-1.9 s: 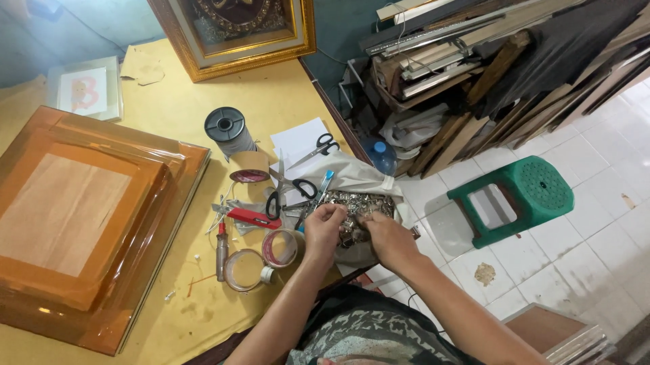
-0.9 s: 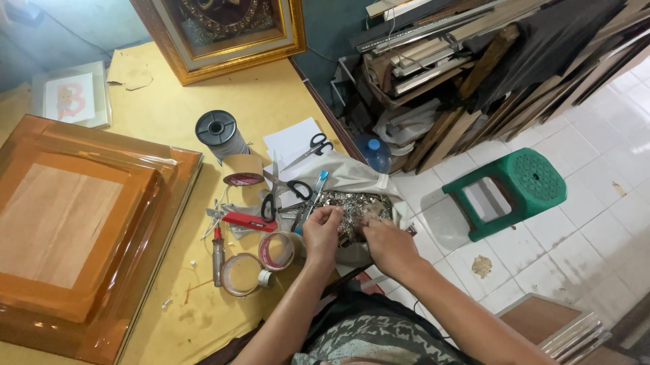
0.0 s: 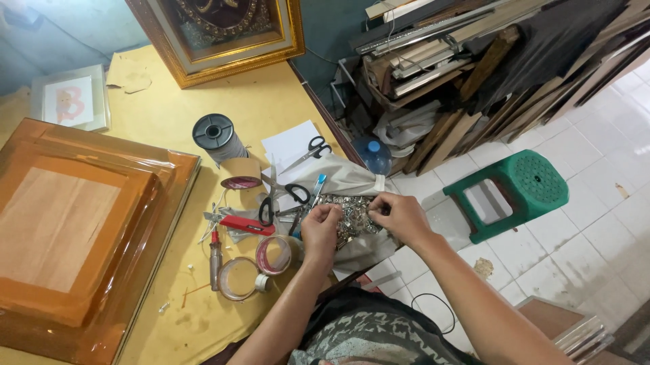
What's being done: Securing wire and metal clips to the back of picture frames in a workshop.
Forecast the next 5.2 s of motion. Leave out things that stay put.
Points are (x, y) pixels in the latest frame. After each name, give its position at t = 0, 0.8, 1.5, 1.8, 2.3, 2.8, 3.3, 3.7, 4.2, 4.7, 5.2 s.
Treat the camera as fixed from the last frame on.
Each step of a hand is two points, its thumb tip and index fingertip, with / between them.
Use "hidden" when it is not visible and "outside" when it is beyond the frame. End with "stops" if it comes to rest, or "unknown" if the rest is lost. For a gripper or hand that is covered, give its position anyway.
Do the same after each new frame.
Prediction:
small metal clips: (334, 208) (341, 203) (338, 210) (335, 214) (323, 214) (314, 217) (316, 218) (317, 221) stops
left hand: (338, 209)/(339, 208) (346, 206)/(345, 205) (344, 212)/(343, 211) (339, 216)/(340, 213) (326, 215)/(327, 214) (317, 218)/(317, 217) (321, 220)/(322, 220) (319, 221)/(320, 220) stops
right hand: (371, 218)/(373, 212) (371, 211)/(371, 201) (385, 242)/(380, 238) (385, 239)/(379, 213) (372, 236)/(368, 217) (361, 227)/(357, 211) (353, 232)/(352, 221) (339, 238)/(338, 223) (342, 220)/(341, 206) (334, 232)/(337, 226) (357, 230)/(349, 227)

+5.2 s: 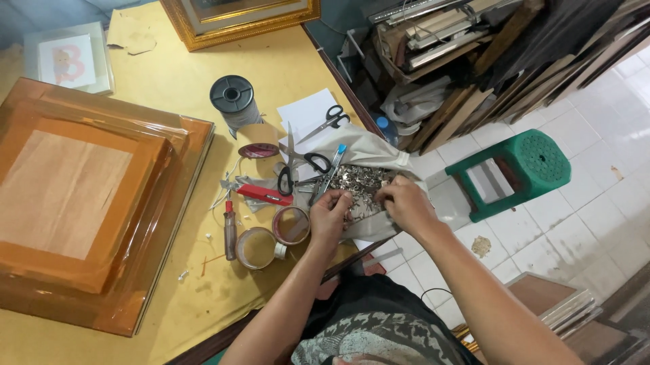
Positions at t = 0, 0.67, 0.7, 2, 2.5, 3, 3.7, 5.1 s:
right hand: (386, 203)/(379, 200) (382, 194)/(374, 184) (378, 195)/(369, 184) (393, 188)/(387, 186) (383, 202)/(364, 193) (386, 202)/(373, 202) (376, 201)/(368, 194) (368, 202)/(367, 197)

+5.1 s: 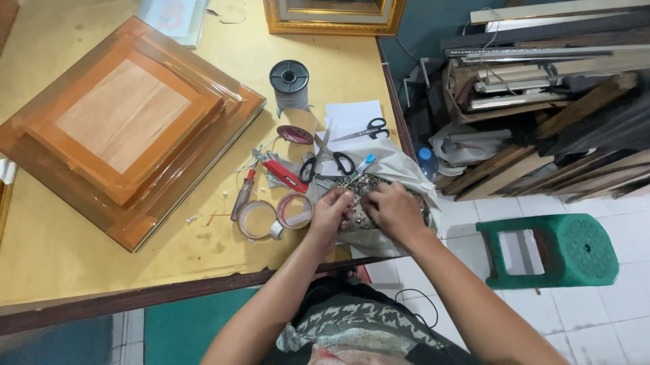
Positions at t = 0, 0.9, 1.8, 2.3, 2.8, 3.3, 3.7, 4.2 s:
right hand: (367, 209)/(368, 205) (398, 195)/(386, 175) (392, 216)/(379, 203) (409, 208)/(399, 194) (389, 197)/(387, 190) (400, 206)/(401, 204) (395, 185)/(386, 178) (407, 205)/(389, 210)

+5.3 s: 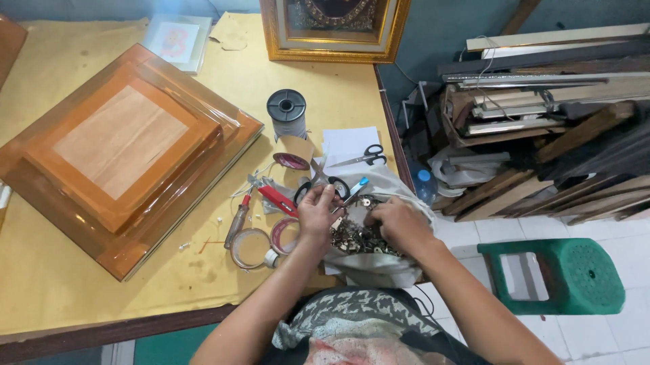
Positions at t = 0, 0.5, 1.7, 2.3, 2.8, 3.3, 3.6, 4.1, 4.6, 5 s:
small metal clips: (334, 204) (335, 207) (332, 217) stops
left hand: (329, 186)/(330, 189) (335, 189)/(335, 190) (337, 218)/(339, 218) stops
right hand: (388, 226)/(374, 227) (362, 225)/(365, 222) (364, 232)/(363, 226) (345, 263)/(352, 237) (371, 227)/(368, 219) (378, 223)/(375, 213) (366, 230)/(364, 222) (345, 244)/(348, 228) (377, 216)/(375, 203) (362, 244)/(361, 239)

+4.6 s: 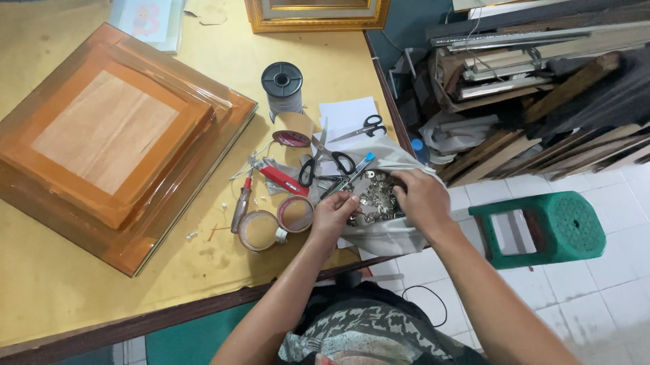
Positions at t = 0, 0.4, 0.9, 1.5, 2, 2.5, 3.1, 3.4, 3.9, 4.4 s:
small metal clips: (351, 197) (352, 198) (351, 196) (336, 192) (333, 203) (333, 200) (336, 193) (334, 193) (328, 194) (330, 187)
left hand: (356, 199)/(357, 198) (357, 200)/(358, 199) (354, 198)/(356, 198) (338, 189)/(339, 189) (332, 185)/(333, 185) (335, 187)/(335, 187) (337, 190)/(337, 190) (337, 189)/(337, 188) (322, 181)/(322, 182) (328, 178)/(326, 179)
right hand: (396, 190)/(392, 177) (383, 219)/(380, 215) (376, 213)/(378, 208) (372, 204)/(369, 199) (347, 212)/(346, 204) (355, 224)/(354, 215) (355, 214)/(356, 208) (381, 201)/(378, 191) (379, 212)/(373, 215) (390, 210)/(373, 212)

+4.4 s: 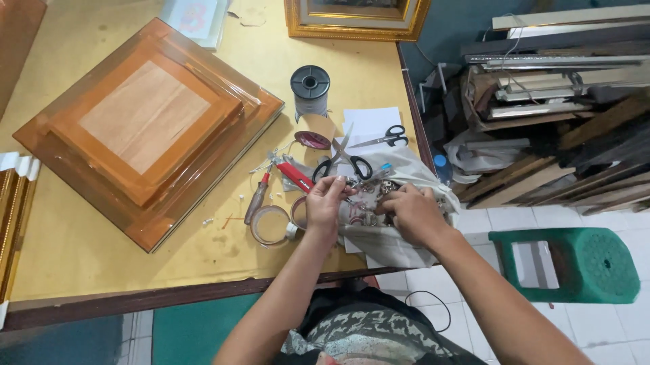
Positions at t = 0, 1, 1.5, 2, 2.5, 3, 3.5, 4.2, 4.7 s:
white bag of metal hardware: (390, 208) (401, 202) (403, 186) (398, 192) (397, 196) (406, 194) (412, 198) (425, 200) (425, 201)
small metal clips: (343, 187) (399, 170) (395, 163) (399, 171) (404, 192) (407, 184) (418, 178) (427, 162) (435, 158)
left hand: (342, 178)/(340, 179) (402, 167)/(401, 167) (395, 158)/(394, 159) (401, 166)/(401, 168) (406, 192)/(408, 193) (409, 181)/(409, 182) (420, 173)/(420, 175) (425, 151)/(424, 151) (432, 150)/(431, 152)
right hand: (401, 217)/(384, 217) (433, 211)/(423, 198) (381, 218)/(368, 214) (364, 236)/(370, 215) (417, 239)/(407, 228) (398, 231)/(388, 212) (452, 208)/(450, 194) (436, 219)/(429, 218) (441, 223)/(430, 214)

